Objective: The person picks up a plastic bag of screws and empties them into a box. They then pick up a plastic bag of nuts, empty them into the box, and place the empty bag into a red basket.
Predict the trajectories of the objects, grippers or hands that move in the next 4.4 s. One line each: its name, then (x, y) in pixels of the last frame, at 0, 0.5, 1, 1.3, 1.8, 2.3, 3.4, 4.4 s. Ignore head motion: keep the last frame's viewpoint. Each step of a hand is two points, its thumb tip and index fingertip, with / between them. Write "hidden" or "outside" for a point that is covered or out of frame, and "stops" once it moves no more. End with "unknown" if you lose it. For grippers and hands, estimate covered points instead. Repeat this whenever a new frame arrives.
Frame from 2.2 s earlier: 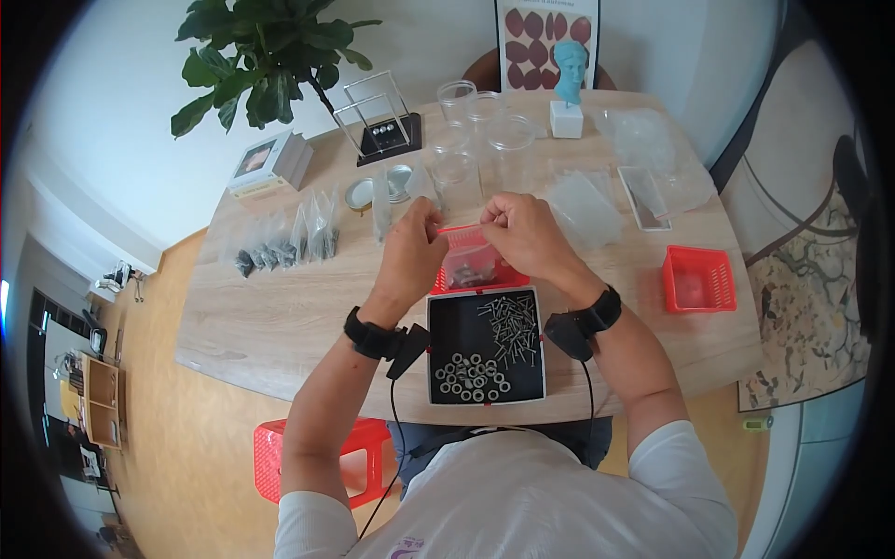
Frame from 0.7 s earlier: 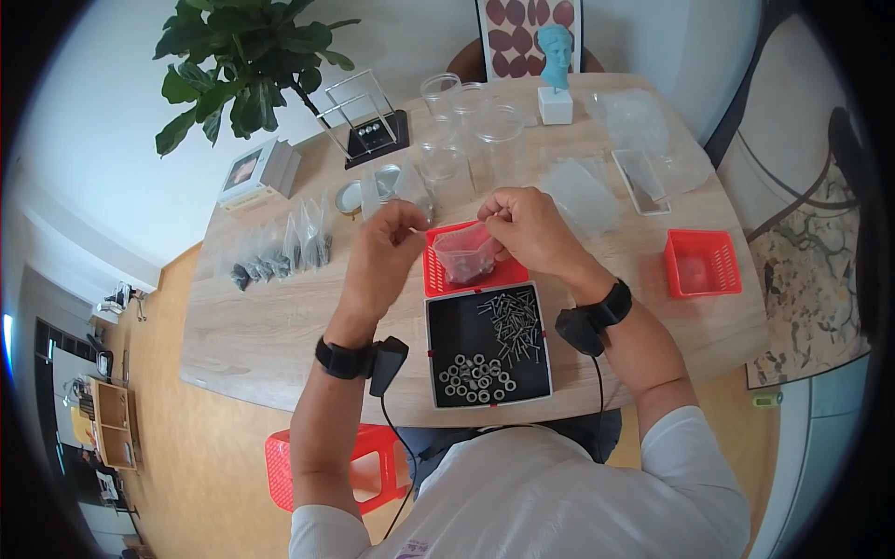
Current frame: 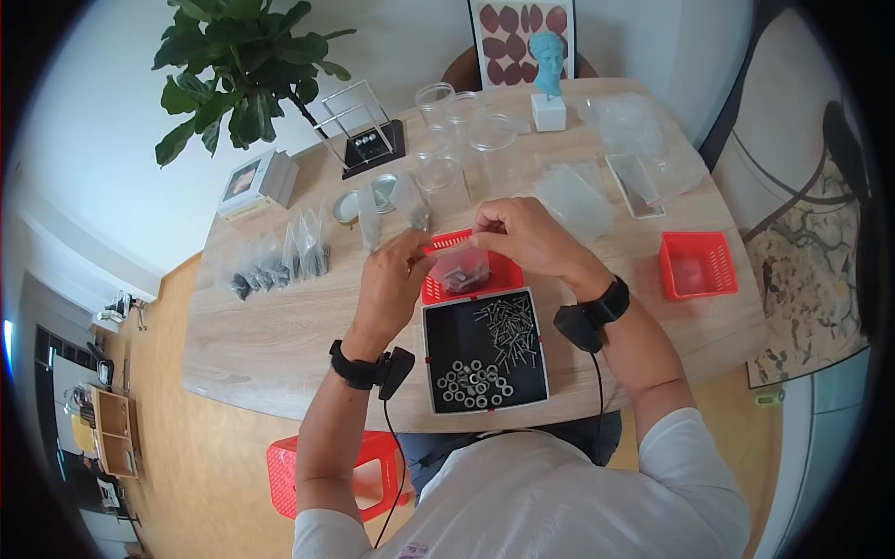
clear plastic bag filled with metal hardware: (459, 266) (465, 260) (384, 216) (335, 231) stops
clear zip bag for nuts: hidden hidden hidden hidden hidden hidden (557, 179) (454, 197)
left hand: (432, 256)/(428, 250) (447, 245)/(446, 238) (343, 188)/(343, 200) (309, 202)/(309, 210) (316, 211)/(317, 217) (350, 227)/(339, 212) (476, 364)/(470, 332) (445, 209)/(443, 204)
right hand: (477, 247)/(481, 235) (483, 232)/(488, 229) (492, 188)/(494, 182) (492, 188)/(495, 176) (490, 193)/(492, 180) (515, 177)/(523, 163) (598, 204)/(599, 207) (480, 192)/(481, 200)

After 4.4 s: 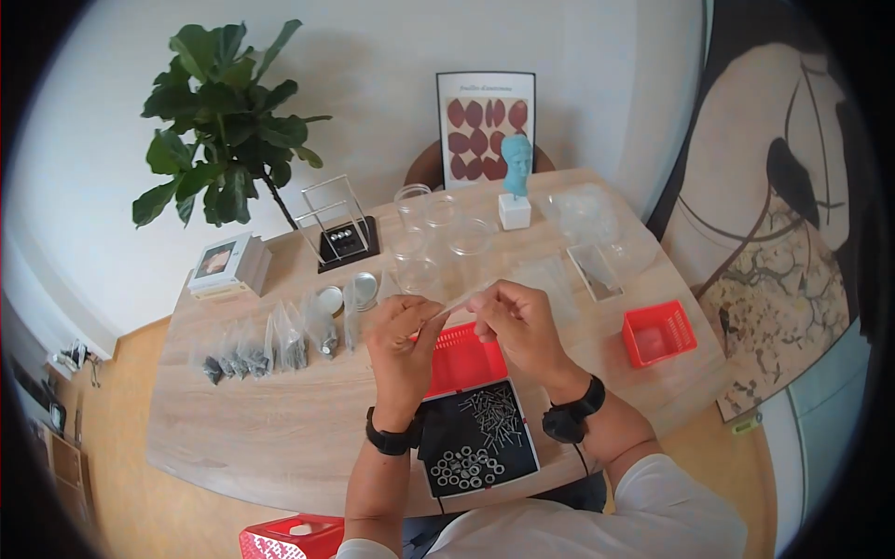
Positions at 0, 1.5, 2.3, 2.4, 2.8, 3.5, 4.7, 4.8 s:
clear zip bag for nuts: (450, 303) (459, 311) (446, 306) (436, 303) (436, 297) (447, 302) (448, 337) (451, 342)
left hand: (441, 314)/(440, 309) (442, 335)/(452, 312) (427, 310)/(430, 313) (425, 307)/(431, 305) (431, 310)/(438, 310) (437, 308)/(428, 299) (430, 344)/(438, 326) (434, 351)/(443, 334)
right hand: (475, 299)/(473, 305) (479, 315)/(476, 303) (472, 315)/(473, 312) (470, 317)/(471, 314) (472, 306)/(473, 308) (478, 299)/(481, 311) (467, 343)/(464, 343) (474, 352)/(472, 352)

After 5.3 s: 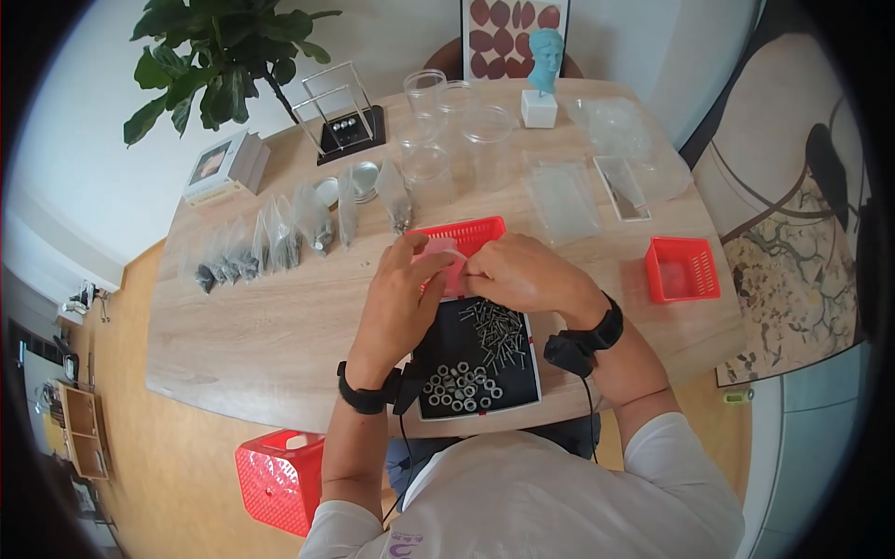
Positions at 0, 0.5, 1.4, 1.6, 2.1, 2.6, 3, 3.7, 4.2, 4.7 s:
left hand: (440, 277)/(449, 257) (442, 281)/(446, 271) (446, 375)/(456, 364) (449, 379)/(455, 369) (430, 311)/(430, 296) (431, 282)/(436, 272) (439, 289)/(449, 267) (435, 351)/(445, 339) (440, 380)/(446, 377) (445, 329)/(448, 321)
right hand: (475, 281)/(488, 286) (477, 279)/(487, 278) (465, 329)/(472, 323) (467, 346)/(469, 341) (462, 362)/(459, 353) (467, 339)/(465, 332) (454, 273)/(461, 263) (465, 278)/(475, 269) (485, 366)/(486, 365) (489, 381)/(484, 378)

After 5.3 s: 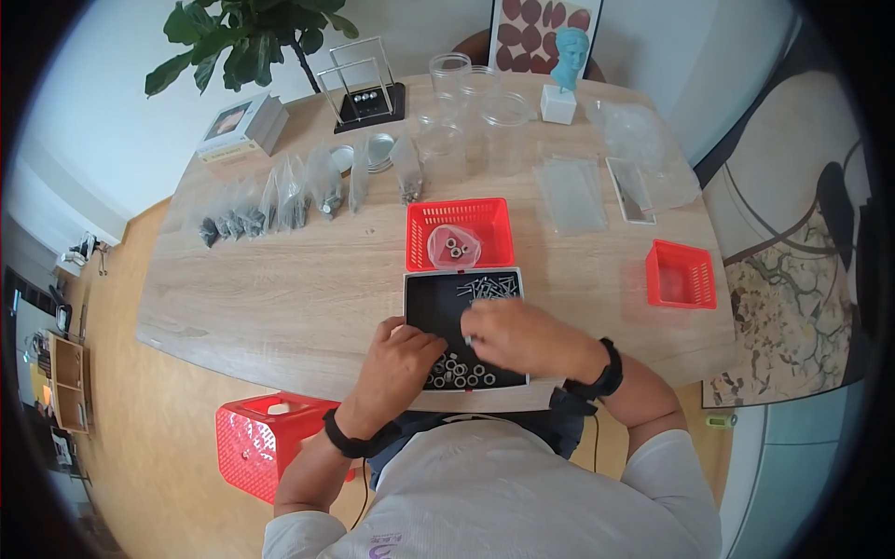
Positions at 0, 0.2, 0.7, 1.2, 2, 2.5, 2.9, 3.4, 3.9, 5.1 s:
left hand: (427, 359)/(445, 343) (428, 361)/(447, 348) (424, 365)/(441, 351) (429, 352)/(437, 345) (454, 246)/(460, 237) (445, 365)/(452, 354) (429, 363)/(443, 355) (436, 370)/(437, 361) (434, 371)/(445, 360) (424, 362)/(435, 353)
right hand: (476, 342)/(473, 333) (472, 259)/(475, 247) (470, 229)/(472, 219) (473, 216)/(476, 212) (484, 248)/(491, 245) (469, 332)/(476, 321) (457, 358)/(459, 345) (451, 352)/(453, 339) (469, 247)/(481, 242) (457, 350)/(456, 346)

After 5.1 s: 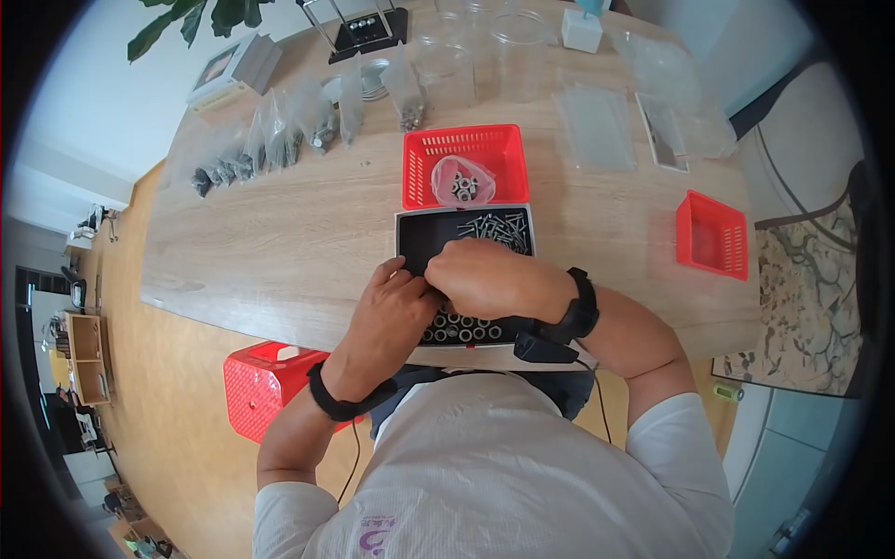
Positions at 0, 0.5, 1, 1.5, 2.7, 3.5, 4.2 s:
left hand: (422, 311)/(435, 301) (425, 319)/(435, 310) (437, 242)/(439, 231) (455, 312)/(464, 293) (434, 291)/(442, 276) (453, 322)/(462, 307) (463, 188)/(463, 171)
right hand: (459, 298)/(458, 294) (464, 300)/(462, 294) (467, 164)/(482, 162) (476, 186)/(496, 181) (493, 324)/(490, 316) (501, 335)/(508, 317) (498, 320)/(494, 314)

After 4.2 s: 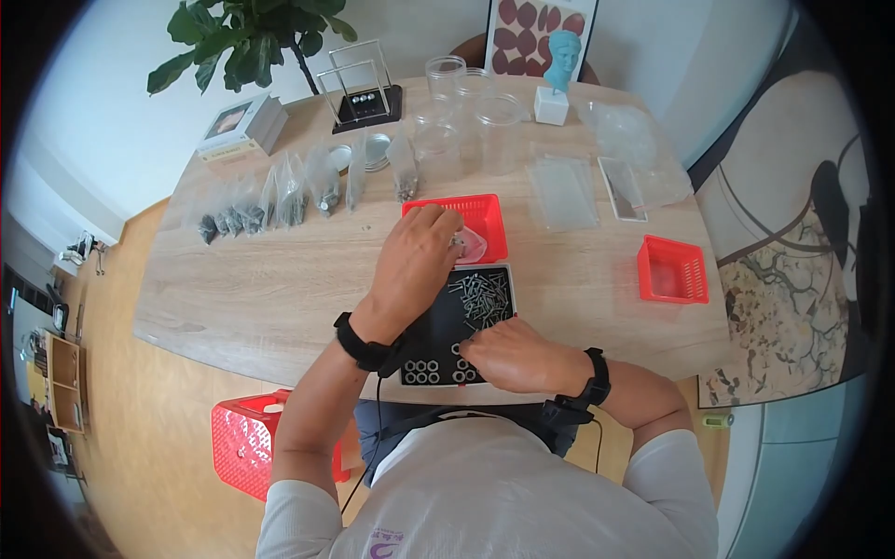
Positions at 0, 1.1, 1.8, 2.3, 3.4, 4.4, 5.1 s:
clear zip bag for nuts: (468, 246) (468, 246) (468, 246) (468, 246) (460, 245) (440, 247) (440, 247)
left hand: (455, 247)/(456, 232) (423, 367)/(424, 366) (433, 368)/(433, 365) (434, 373)/(435, 370) (438, 248)/(440, 236) (433, 368)/(440, 356) (457, 377)/(454, 367)
right hand: (485, 360)/(482, 355) (467, 358)/(464, 353) (478, 357)/(477, 352) (473, 281)/(479, 269) (482, 284)/(488, 273) (479, 362)/(480, 354) (478, 355)/(480, 344)

